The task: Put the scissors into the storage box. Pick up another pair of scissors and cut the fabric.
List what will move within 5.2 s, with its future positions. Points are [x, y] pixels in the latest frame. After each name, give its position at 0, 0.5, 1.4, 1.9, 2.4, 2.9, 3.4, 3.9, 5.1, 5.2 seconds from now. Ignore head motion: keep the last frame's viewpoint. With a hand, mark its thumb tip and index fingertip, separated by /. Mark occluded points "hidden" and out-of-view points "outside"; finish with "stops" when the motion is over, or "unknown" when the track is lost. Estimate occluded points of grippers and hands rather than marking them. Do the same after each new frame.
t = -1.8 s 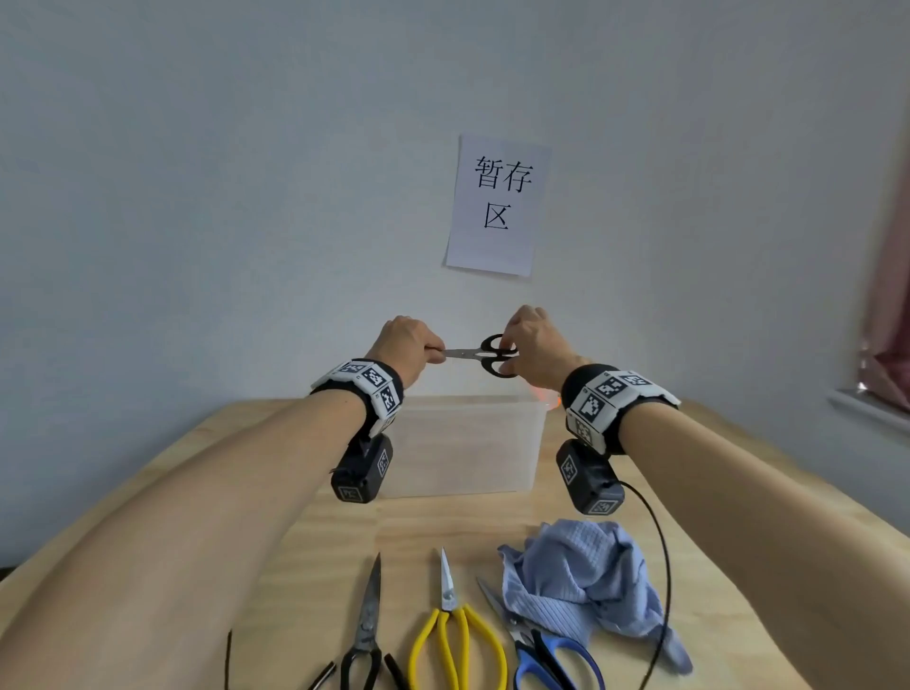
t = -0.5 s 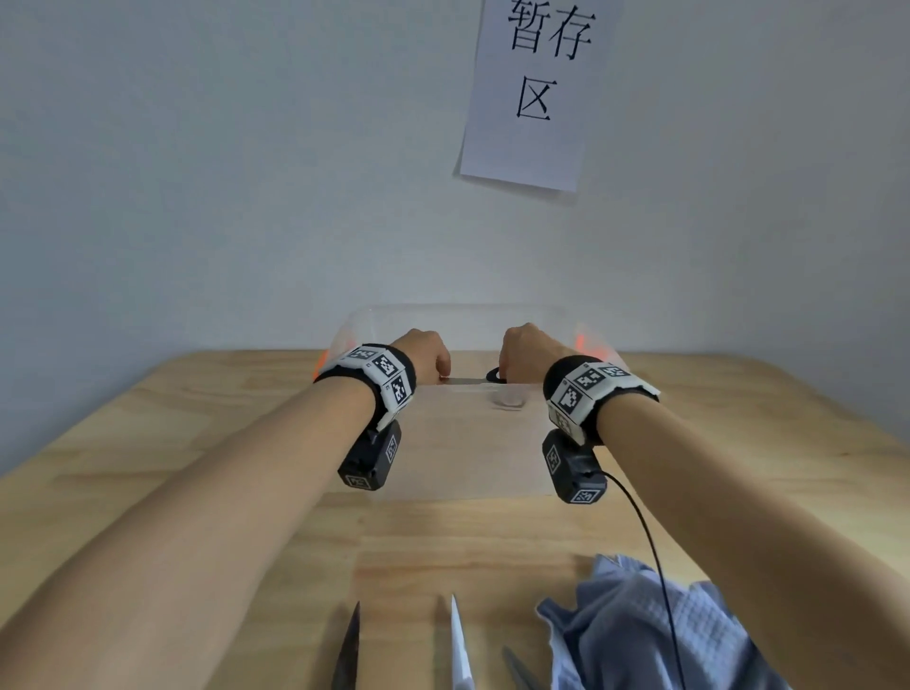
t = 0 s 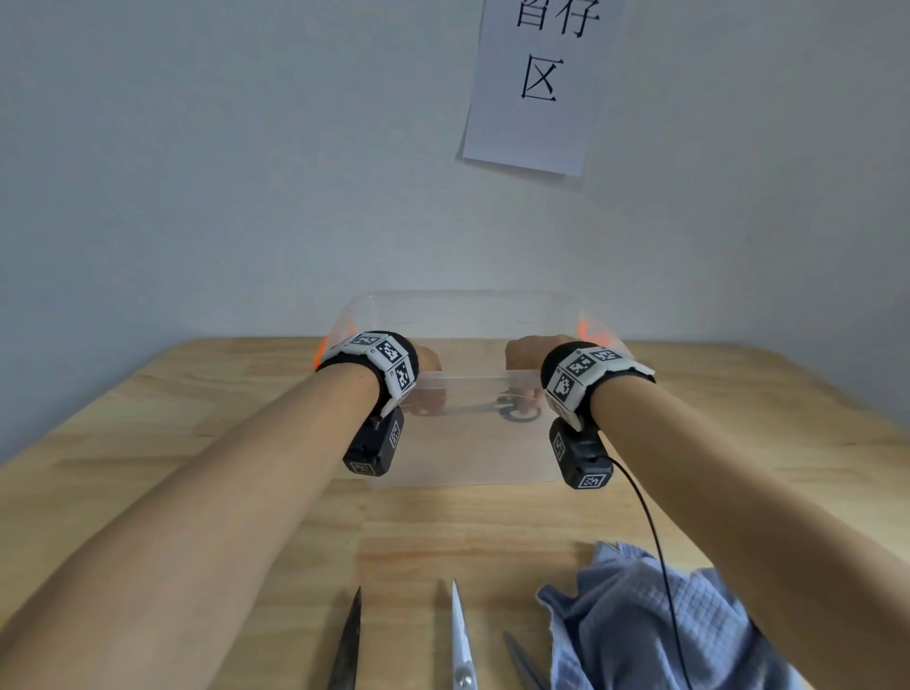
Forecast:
small black-handled scissors: [499, 406] [509, 443] stops
blue-handled scissors: [535, 676] [535, 676] [535, 676] [535, 676] [535, 676] [560, 665] [550, 606] [495, 524] [470, 510] [476, 515]
light blue fabric: [657, 626] [657, 626] [657, 626] [657, 626] [657, 626] [657, 626] [657, 626] [657, 626] [657, 626] [681, 621]

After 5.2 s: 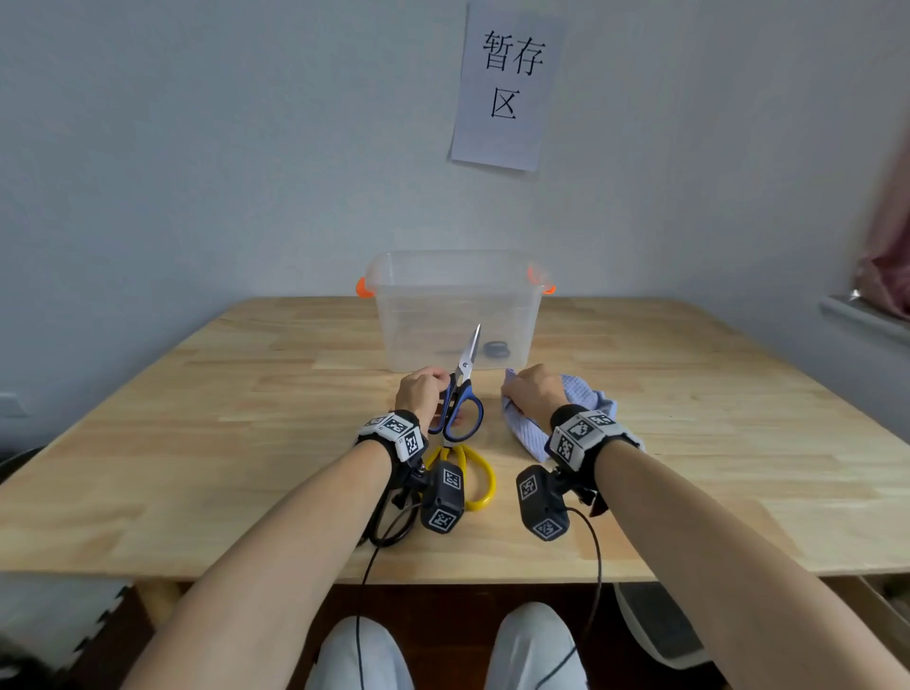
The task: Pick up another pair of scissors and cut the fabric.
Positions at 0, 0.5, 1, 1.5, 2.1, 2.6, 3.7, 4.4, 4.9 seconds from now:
blue-handled scissors: [461, 388] [481, 389] [489, 392] [493, 396] [495, 399] [495, 405] [488, 409] [491, 410] [494, 402]
light blue fabric: [566, 407] [535, 433] [540, 429] [548, 419] [571, 413] [563, 413] [564, 414] [564, 414] [540, 429]
left hand: [444, 385]/[459, 381] [467, 384]/[467, 387] [483, 385]/[482, 384] [482, 389]/[495, 392] [486, 384]/[491, 386] [485, 386]/[489, 391] [477, 391]/[479, 398] [492, 424]/[486, 430] [484, 384]/[487, 392]
right hand: [510, 385]/[511, 389] [503, 386]/[501, 392] [506, 386]/[497, 383] [497, 394]/[507, 412] [507, 377]/[518, 408] [502, 386]/[515, 408] [503, 377]/[512, 403] [509, 378]/[520, 407] [509, 377]/[501, 403]

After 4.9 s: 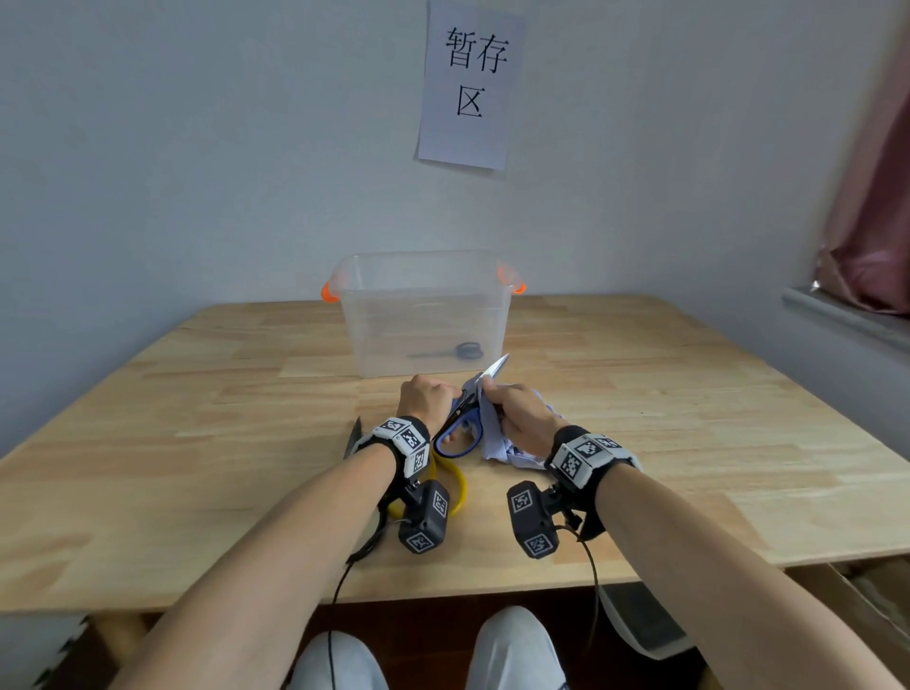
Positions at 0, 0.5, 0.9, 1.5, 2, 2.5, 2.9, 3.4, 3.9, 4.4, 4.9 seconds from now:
blue-handled scissors: [465, 405] [464, 411] [463, 412] [459, 412] [456, 419] [455, 419] [455, 420] [453, 423] stops
light blue fabric: [506, 434] [529, 416] [530, 417] [502, 434] [521, 421] [525, 422] [525, 421] [529, 419] [535, 420] stops
left hand: [453, 388]/[455, 397] [464, 425]/[452, 409] [458, 394]/[449, 411] [446, 385]/[433, 414] [445, 396]/[432, 419] [443, 394]/[434, 420] [444, 396]/[435, 423] [439, 399]/[431, 425] [438, 400]/[430, 428] stops
right hand: [478, 380]/[471, 407] [471, 389]/[471, 409] [481, 381]/[483, 400] [465, 387]/[467, 410] [484, 379]/[486, 409] stops

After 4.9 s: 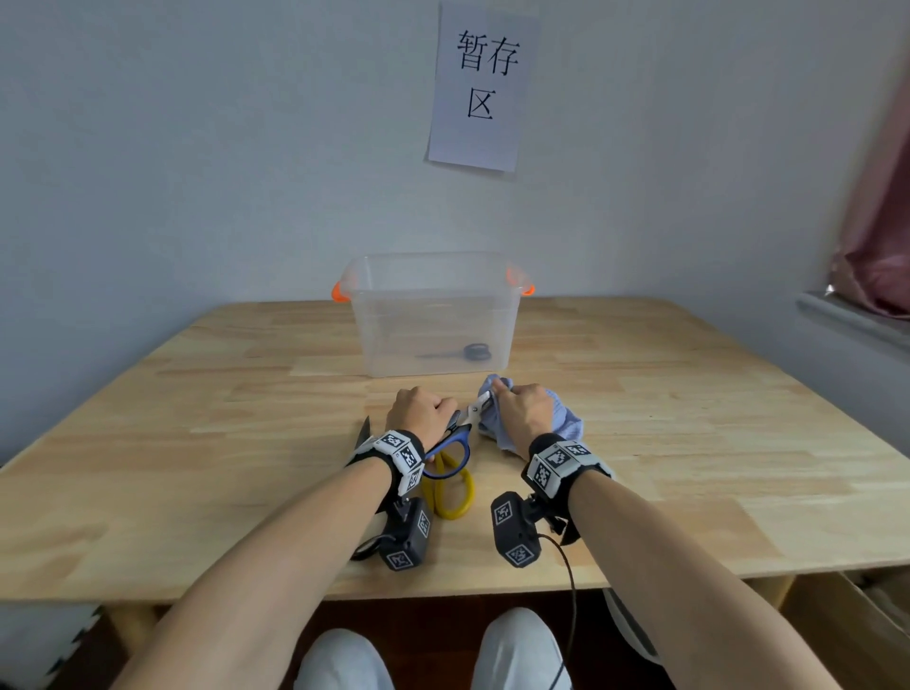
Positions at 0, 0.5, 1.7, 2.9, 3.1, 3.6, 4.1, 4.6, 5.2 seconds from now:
light blue fabric: [546, 420] [548, 420] [518, 431] [509, 435] [507, 436] [538, 427] stops
right hand: [498, 382]/[498, 411] [500, 383]/[500, 409] [499, 409]/[498, 414] [487, 402]/[480, 408] [484, 399]/[472, 405] [484, 393]/[483, 414] [494, 388]/[487, 408] [498, 388]/[500, 412] [482, 394]/[489, 420]

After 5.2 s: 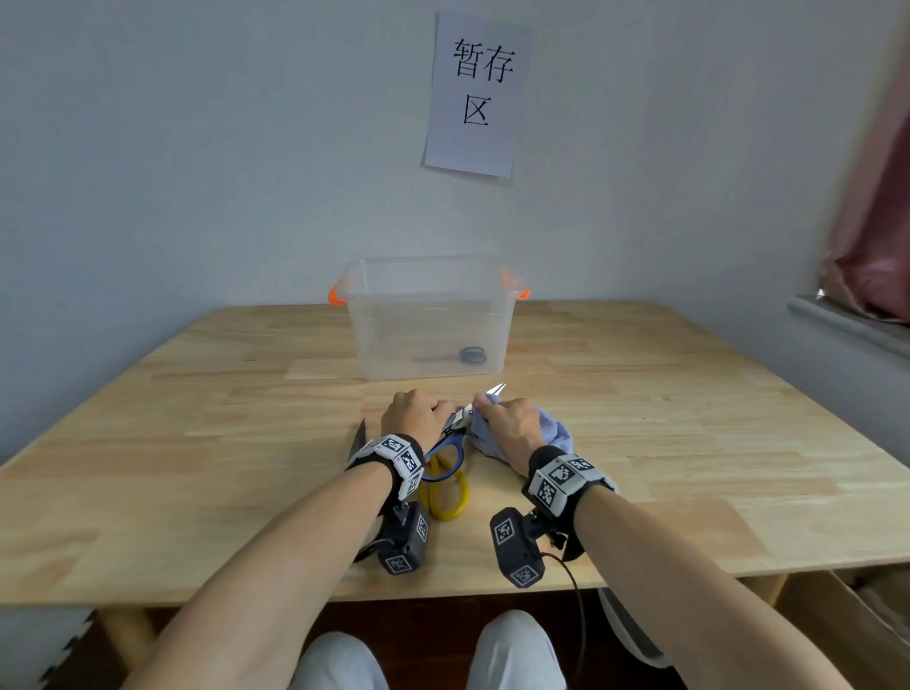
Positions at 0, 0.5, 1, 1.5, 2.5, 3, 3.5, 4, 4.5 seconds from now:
blue-handled scissors: [455, 430] [452, 431] [452, 431] [452, 429] [458, 398] [472, 386] [479, 382] [466, 382] [449, 389]
light blue fabric: [535, 430] [533, 429] [526, 423] [521, 422] [516, 439] stops
left hand: [442, 406]/[432, 432] [441, 406]/[429, 433] [441, 408]/[432, 437] [437, 406]/[429, 435] [433, 382]/[425, 405] [451, 369]/[443, 397] [483, 360]/[476, 393] [478, 385]/[475, 404] [451, 388]/[448, 396]
right hand: [478, 396]/[485, 422] [483, 393]/[488, 417] [496, 382]/[491, 403] [498, 385]/[488, 393] [482, 403]/[473, 411] [478, 404]/[471, 418] [473, 399]/[478, 424] [456, 410]/[466, 413] [449, 438]/[474, 431]

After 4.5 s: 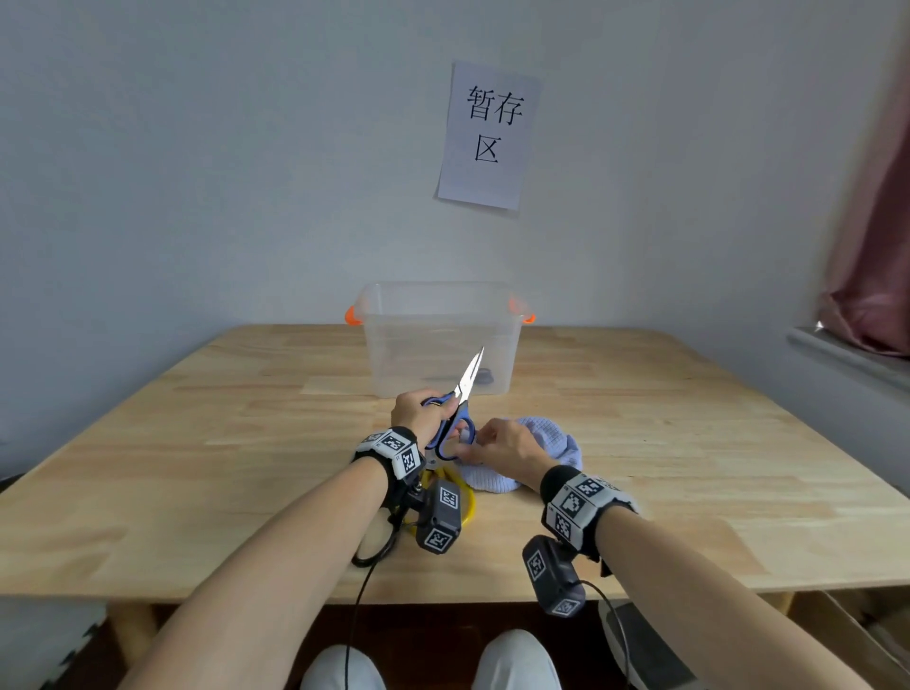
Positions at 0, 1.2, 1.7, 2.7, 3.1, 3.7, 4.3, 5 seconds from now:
light blue fabric: [520, 457] [513, 451] [503, 443] [499, 445] [501, 446] [505, 444] [501, 442] [498, 439]
left hand: [460, 404]/[457, 411] [470, 404]/[472, 404] [461, 388]/[462, 388] [464, 389]/[467, 390] [462, 391]/[463, 393] [463, 392]/[464, 394] [461, 391]/[462, 392] [464, 393]/[467, 399]
right hand: [457, 451]/[480, 446] [490, 409]/[490, 416] [479, 391]/[478, 392] [481, 387]/[481, 392] [479, 390]/[473, 396] [492, 383]/[480, 389] [478, 392]/[473, 393] [469, 382]/[481, 412]

